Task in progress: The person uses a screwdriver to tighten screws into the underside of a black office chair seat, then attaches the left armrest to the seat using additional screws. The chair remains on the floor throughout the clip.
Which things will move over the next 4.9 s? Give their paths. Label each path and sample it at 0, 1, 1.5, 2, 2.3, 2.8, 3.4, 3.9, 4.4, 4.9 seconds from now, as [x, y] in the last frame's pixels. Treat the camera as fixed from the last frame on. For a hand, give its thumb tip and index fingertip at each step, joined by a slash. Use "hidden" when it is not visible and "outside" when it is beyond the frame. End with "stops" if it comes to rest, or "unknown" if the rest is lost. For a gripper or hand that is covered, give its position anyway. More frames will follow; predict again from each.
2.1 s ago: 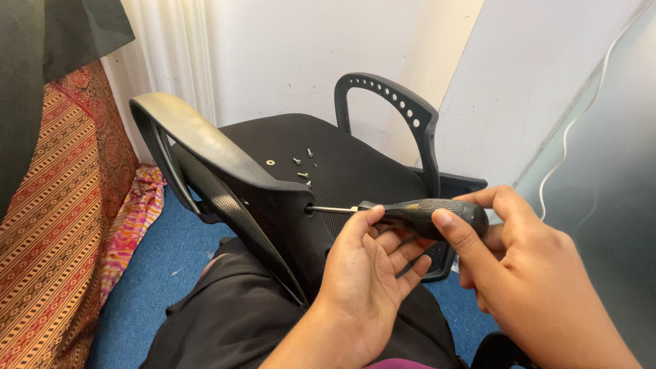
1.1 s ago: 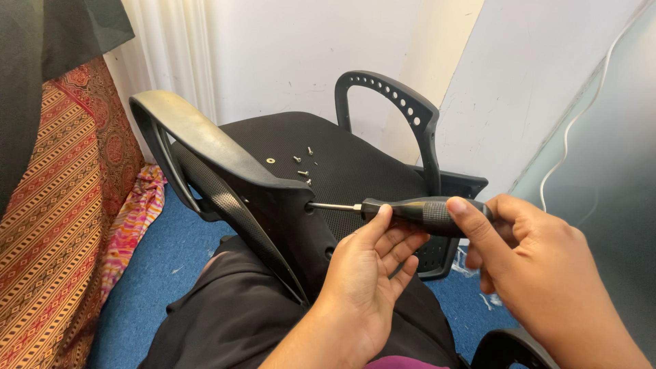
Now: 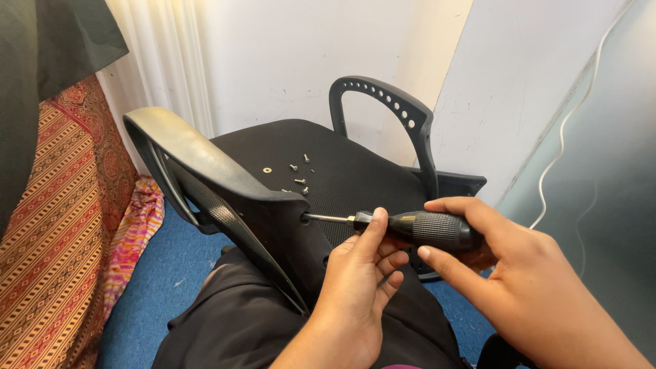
black-handled screwdriver: [396, 225] [395, 238] [395, 240] [391, 247] [391, 240] [383, 244] [399, 248] stops
left hand: [378, 210]/[395, 236] [385, 224]/[416, 245] [386, 227]/[408, 248] [380, 239]/[407, 252] [385, 230]/[401, 249] [373, 239]/[401, 251] [383, 228]/[394, 256] [381, 231]/[398, 254] [379, 233]/[400, 245] [381, 236]/[402, 249]
right hand: [420, 249]/[424, 208] [421, 254]/[449, 272] [422, 270]/[436, 246] [416, 260]/[437, 283] [415, 266]/[437, 254] [404, 269]/[418, 273] [433, 237]/[422, 285] [419, 279]/[424, 239] [442, 232]/[427, 250] [417, 276]/[432, 239]

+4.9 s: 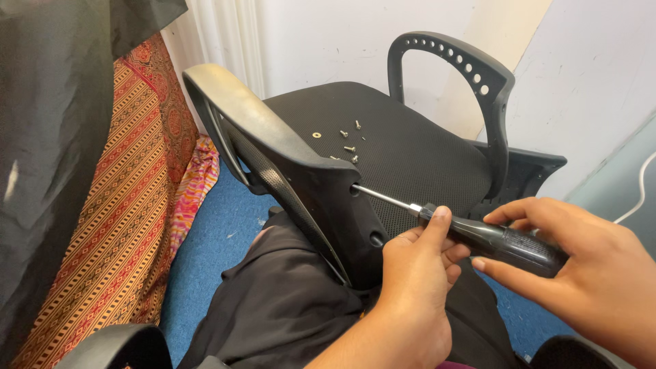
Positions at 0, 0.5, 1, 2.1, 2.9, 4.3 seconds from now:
black-handled screwdriver: [459, 228] [455, 236] [459, 223] [463, 230] [448, 232] [425, 228]
left hand: [438, 215]/[461, 231] [441, 216]/[467, 232] [431, 201]/[459, 218] [443, 207]/[473, 232] [438, 206]/[456, 230] [405, 214]/[426, 227]
right hand: [475, 261]/[495, 223] [496, 235]/[491, 253] [497, 266]/[501, 219] [506, 271]/[510, 224] [491, 244]/[479, 240] [468, 243]/[464, 244]

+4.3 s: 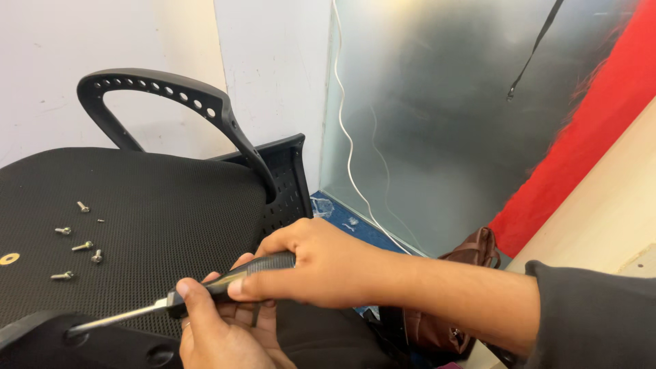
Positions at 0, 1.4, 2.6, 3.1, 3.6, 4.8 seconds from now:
black-handled screwdriver: [205, 292] [211, 284] [309, 282] [293, 317] [286, 307] [279, 317]
left hand: [178, 289]/[219, 277] [197, 277]/[237, 258] outside [280, 323]/[303, 330] [269, 301]/[296, 315] [268, 300]/[289, 319]
right hand: [238, 294]/[250, 281] [262, 306]/[261, 265] [341, 276]/[350, 267] [327, 293]/[339, 323] [337, 316]/[325, 272] [324, 337]/[319, 291]

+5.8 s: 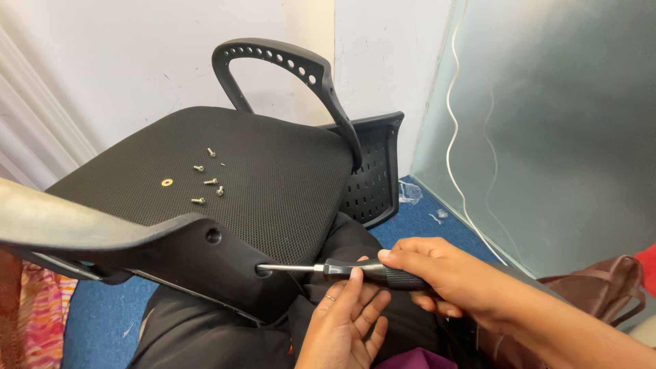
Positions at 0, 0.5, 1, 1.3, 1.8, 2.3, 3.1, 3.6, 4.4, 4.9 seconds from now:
left hand: [353, 268]/[370, 272] [347, 264]/[367, 281] [335, 259]/[372, 269] [333, 259]/[366, 284] [327, 264]/[365, 262] [329, 266]/[363, 265] [325, 261]/[365, 267] [322, 261]/[359, 269] [319, 260]/[356, 270] [317, 258]/[359, 267]
right hand: [383, 252]/[391, 283] [388, 296]/[378, 254] [375, 269]/[379, 286] [374, 323]/[364, 260] [376, 287]/[368, 272] [379, 312]/[366, 276] [366, 304]/[359, 273] [373, 299]/[373, 245] [375, 312]/[364, 242] [365, 283]/[381, 284]

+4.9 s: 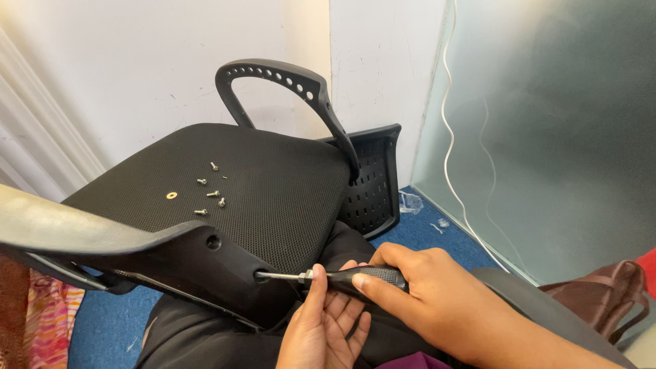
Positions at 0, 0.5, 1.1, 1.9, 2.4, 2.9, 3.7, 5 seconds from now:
black-handled screwdriver: [334, 279] [335, 280] [330, 281] [335, 278] [335, 273] [334, 266] [338, 275] [334, 264]
right hand: [358, 283]/[375, 285] [381, 321]/[355, 282] [362, 273]/[355, 269] [360, 268]/[371, 294] [365, 301]/[363, 266] [371, 308]/[359, 242] [366, 263]/[379, 300] [363, 271]/[378, 260]

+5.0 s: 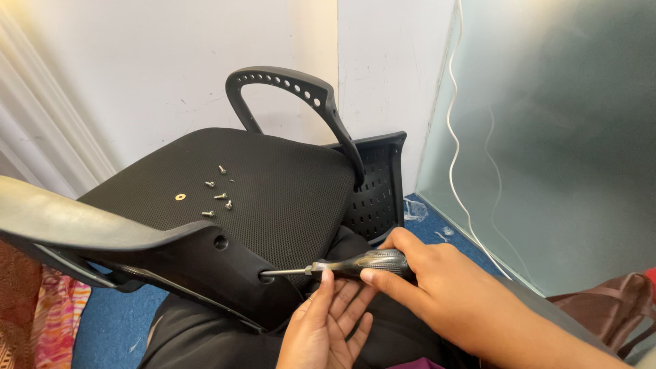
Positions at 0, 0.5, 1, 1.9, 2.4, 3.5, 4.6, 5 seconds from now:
black-handled screwdriver: [338, 268] [337, 263] [333, 275] [329, 269] [332, 274] [347, 277] [360, 275] [324, 263]
left hand: [322, 266]/[355, 274] [316, 260]/[351, 269] [306, 260]/[350, 268] [307, 255]/[347, 265] [318, 265]/[351, 266] [337, 272]/[360, 290] [355, 266]/[373, 284] [314, 248]/[341, 259]
right hand: [366, 274]/[382, 264] [373, 298]/[366, 239] [360, 284]/[398, 294] [359, 300]/[358, 246] [357, 275]/[365, 268] [374, 287]/[389, 281] [392, 281]/[399, 290] [356, 287]/[357, 268]

